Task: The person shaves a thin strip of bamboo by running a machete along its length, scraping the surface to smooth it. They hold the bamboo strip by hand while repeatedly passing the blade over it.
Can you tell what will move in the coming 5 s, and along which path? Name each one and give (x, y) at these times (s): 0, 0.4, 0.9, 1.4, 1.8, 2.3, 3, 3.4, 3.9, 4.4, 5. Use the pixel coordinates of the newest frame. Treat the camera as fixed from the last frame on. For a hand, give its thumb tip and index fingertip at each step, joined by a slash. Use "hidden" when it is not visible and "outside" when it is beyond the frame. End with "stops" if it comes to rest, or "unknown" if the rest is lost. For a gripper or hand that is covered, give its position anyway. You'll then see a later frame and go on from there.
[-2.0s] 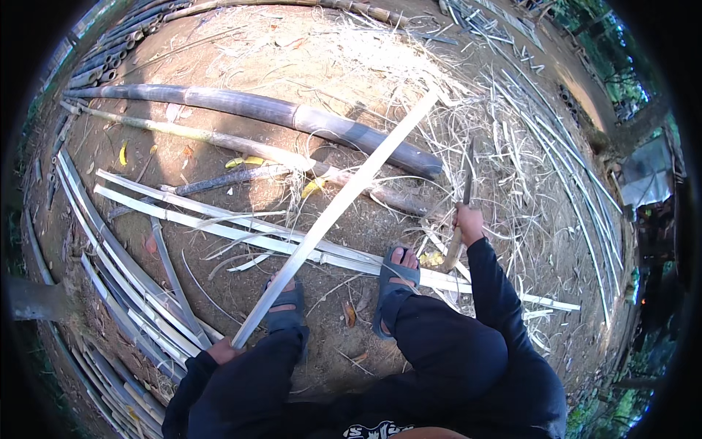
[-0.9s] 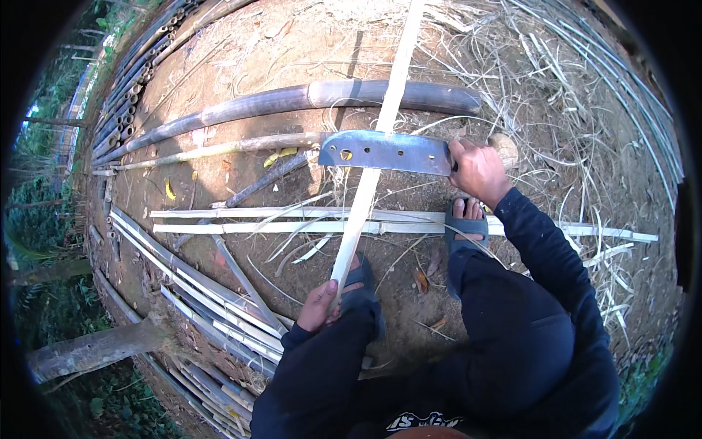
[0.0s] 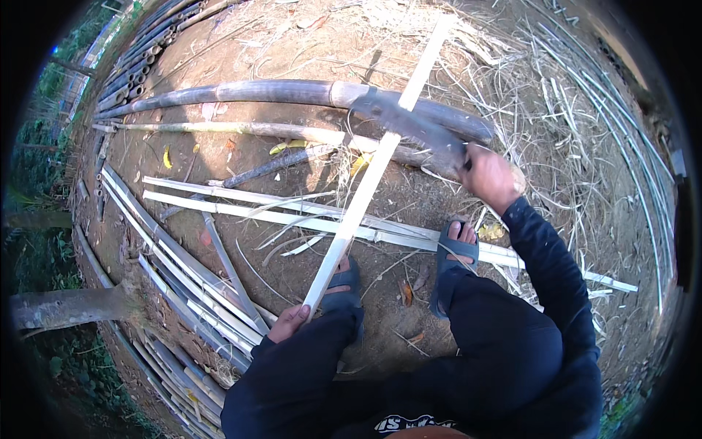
long thin bamboo strip: (367, 189) (368, 190) (369, 180) (375, 185) (367, 171) (361, 177) (361, 181) (350, 182) (362, 205) (351, 215) (361, 221)
machete with holes in blade: (422, 134) (403, 143) (386, 206) (450, 162) (414, 223) (415, 216) (418, 217) (414, 216) (446, 192) (451, 157) (405, 163)
left hand: (304, 306)/(313, 317) (313, 296)/(323, 308) (308, 309)/(322, 315) (304, 307)/(316, 315) (316, 276)/(318, 286) (321, 291)/(301, 283) (346, 262)/(340, 252) (337, 270)/(331, 265) (317, 281)/(324, 290) (310, 273)/(320, 289) (319, 279)/(317, 286)
right hand: (460, 164)/(471, 155) (441, 169)/(451, 159) (437, 200)/(433, 186) (469, 186)/(480, 182) (440, 239)/(449, 230) (439, 233)/(449, 226) (444, 234)/(452, 227) (439, 233)/(448, 225) (464, 217)/(476, 213) (466, 177)/(476, 191) (428, 156)/(445, 173)

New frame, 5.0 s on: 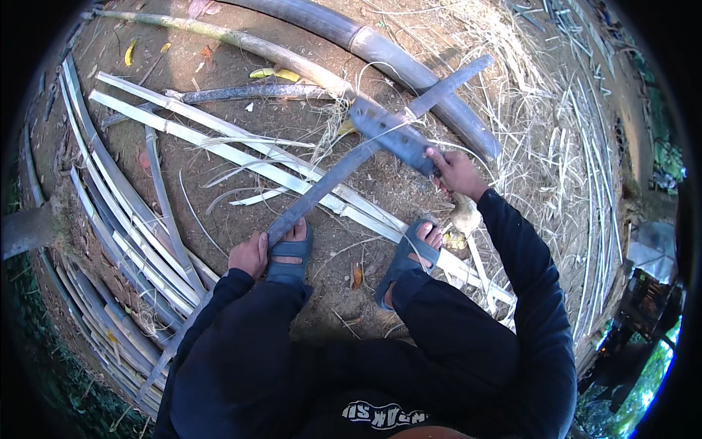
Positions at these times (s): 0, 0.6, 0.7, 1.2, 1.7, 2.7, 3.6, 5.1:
machete with holes in blade: (404, 143) (441, 123) (444, 117) (410, 139) (440, 121) (396, 161) (446, 133) (445, 131)
left hand: (266, 235)/(261, 241) (263, 228)/(261, 244) (263, 229)/(260, 246) (261, 227)/(259, 245) (265, 234)/(258, 242) (259, 236)/(253, 242) (277, 240)/(254, 233) (275, 241)/(258, 255)
right hand: (433, 149)/(439, 171) (449, 138)/(451, 161) (460, 133)/(460, 157) (428, 157)/(437, 178) (458, 138)/(460, 164) (422, 165)/(436, 190) (451, 153)/(452, 178) (456, 147)/(453, 173)

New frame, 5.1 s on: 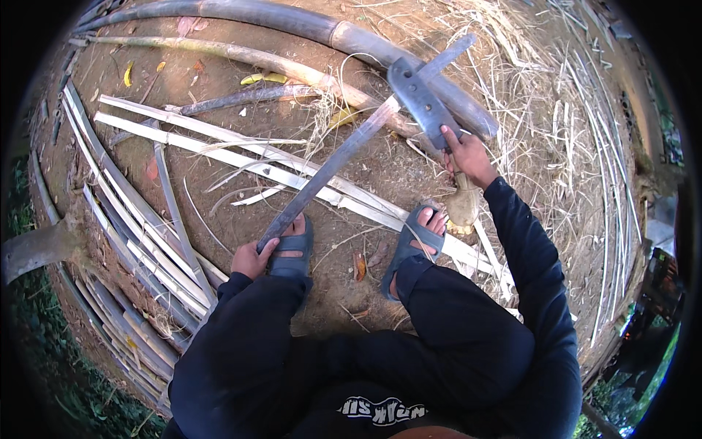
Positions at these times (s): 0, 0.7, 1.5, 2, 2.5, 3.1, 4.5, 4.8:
long thin bamboo strip: (324, 176) (320, 176) (322, 171) (319, 174) (337, 159) (343, 166) (363, 157) (367, 158)
machete with holes in blade: (429, 113) (437, 111) (433, 119) (407, 133) (360, 195) (400, 142) (460, 75) (496, 64)
left hand: (275, 241)/(261, 256) (272, 237)/(264, 256) (263, 232)/(256, 260) (262, 233)/(256, 260) (266, 239)/(260, 264) (277, 253)/(274, 255) (272, 260)/(268, 268) (269, 263)/(267, 271)
right hand: (442, 128)/(443, 155) (443, 129)/(445, 152) (443, 138)/(445, 163) (430, 145)/(439, 171) (384, 217)/(393, 217) (442, 168)/(417, 141) (485, 108)/(478, 84) (508, 93)/(502, 75)

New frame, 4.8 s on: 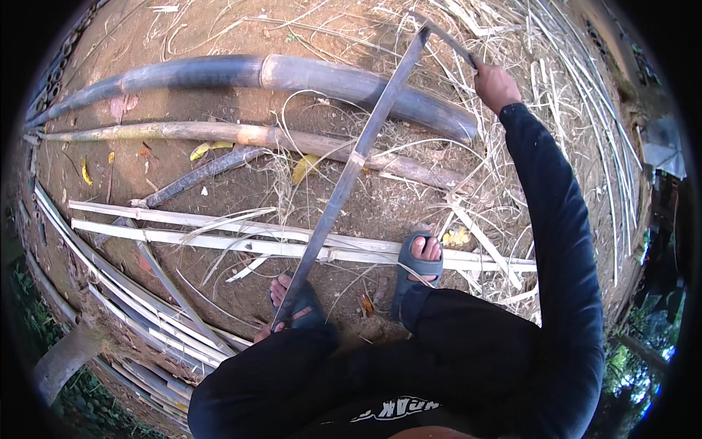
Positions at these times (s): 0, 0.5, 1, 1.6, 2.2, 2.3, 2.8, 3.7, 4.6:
long thin bamboo strip: (343, 187) (321, 212) (332, 176) (331, 191) (339, 181) (335, 181) (341, 181) (304, 223) (289, 221)
machete with holes in blade: (455, 46) (363, 192) (373, 197) (405, 108) (429, 83) (385, 120) (405, 103) (490, 148) (458, 221)
left hand: (281, 321)/(282, 326) (273, 322)/(266, 328) (277, 314)/(267, 318) (282, 310)/(277, 309) (282, 310)/(278, 308) (281, 312)/(277, 310) (279, 320)/(275, 317) (273, 308)/(266, 309) (252, 326)/(239, 326)
right hand: (476, 78)/(465, 57) (410, 208)/(388, 183) (423, 192)/(393, 176) (434, 143)/(420, 117) (456, 119)/(444, 91) (437, 146)/(415, 122) (453, 107)/(436, 85) (495, 174)/(501, 153) (451, 260)/(474, 249)

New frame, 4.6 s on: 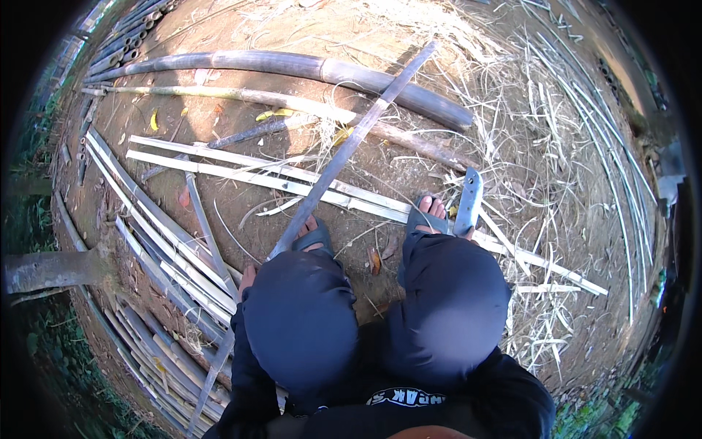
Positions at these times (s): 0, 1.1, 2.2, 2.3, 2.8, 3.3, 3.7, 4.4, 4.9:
long thin bamboo strip: (324, 182) (310, 198) (340, 181) (340, 181) (344, 179) (339, 184) stops
machete with holes in blade: (468, 206) (474, 201) (428, 107) (432, 102) (432, 105) (414, 130) (405, 132) (431, 122) (399, 148)
left hand: (264, 270)/(252, 267) (286, 253)/(260, 246) (317, 228)/(304, 223) (317, 229)/(304, 224) (318, 229)/(305, 222) (314, 234)/(302, 226) (311, 235)/(302, 222) (306, 236)/(309, 228) (312, 232)/(301, 224)
right hand: (461, 243)/(483, 236) (490, 252)/(505, 251) (447, 118)/(449, 135) (448, 111)/(449, 129) (432, 125)/(440, 139) (429, 145)/(440, 157) (424, 154)/(437, 164) (435, 148)/(445, 162) (422, 160)/(437, 167)

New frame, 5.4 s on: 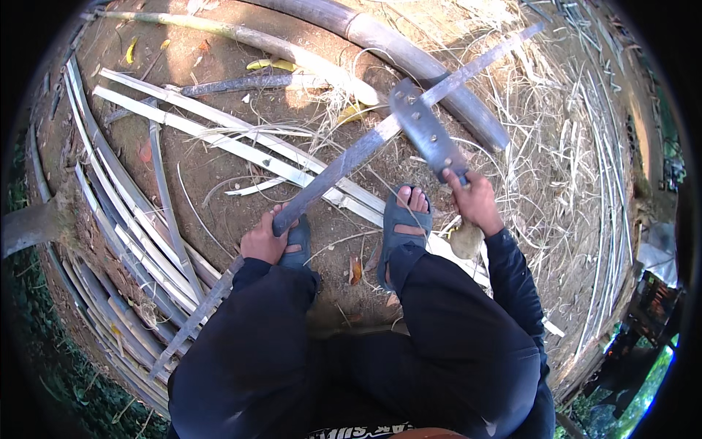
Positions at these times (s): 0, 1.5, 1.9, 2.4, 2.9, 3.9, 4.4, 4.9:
long thin bamboo strip: (332, 173) (354, 150) (315, 178) (369, 155) (351, 165) (349, 167) (350, 172) (364, 161)
machete with holes in blade: (434, 140) (368, 184) (370, 182) (358, 175) (338, 205) (439, 108) (431, 106) (358, 189)
left hand: (285, 223)/(272, 217) (261, 250)/(239, 232) (255, 251)/(245, 234) (301, 221)/(305, 232) (310, 219)/(308, 232) (286, 237)/(295, 229) (281, 254)/(290, 254) (274, 266)/(281, 260)
right hand: (448, 168)/(455, 183) (394, 206)/(401, 209) (400, 224)/(404, 203) (403, 225)/(392, 186) (382, 219)/(398, 198) (450, 145)/(463, 150) (447, 144)/(463, 148) (413, 197)/(428, 183)

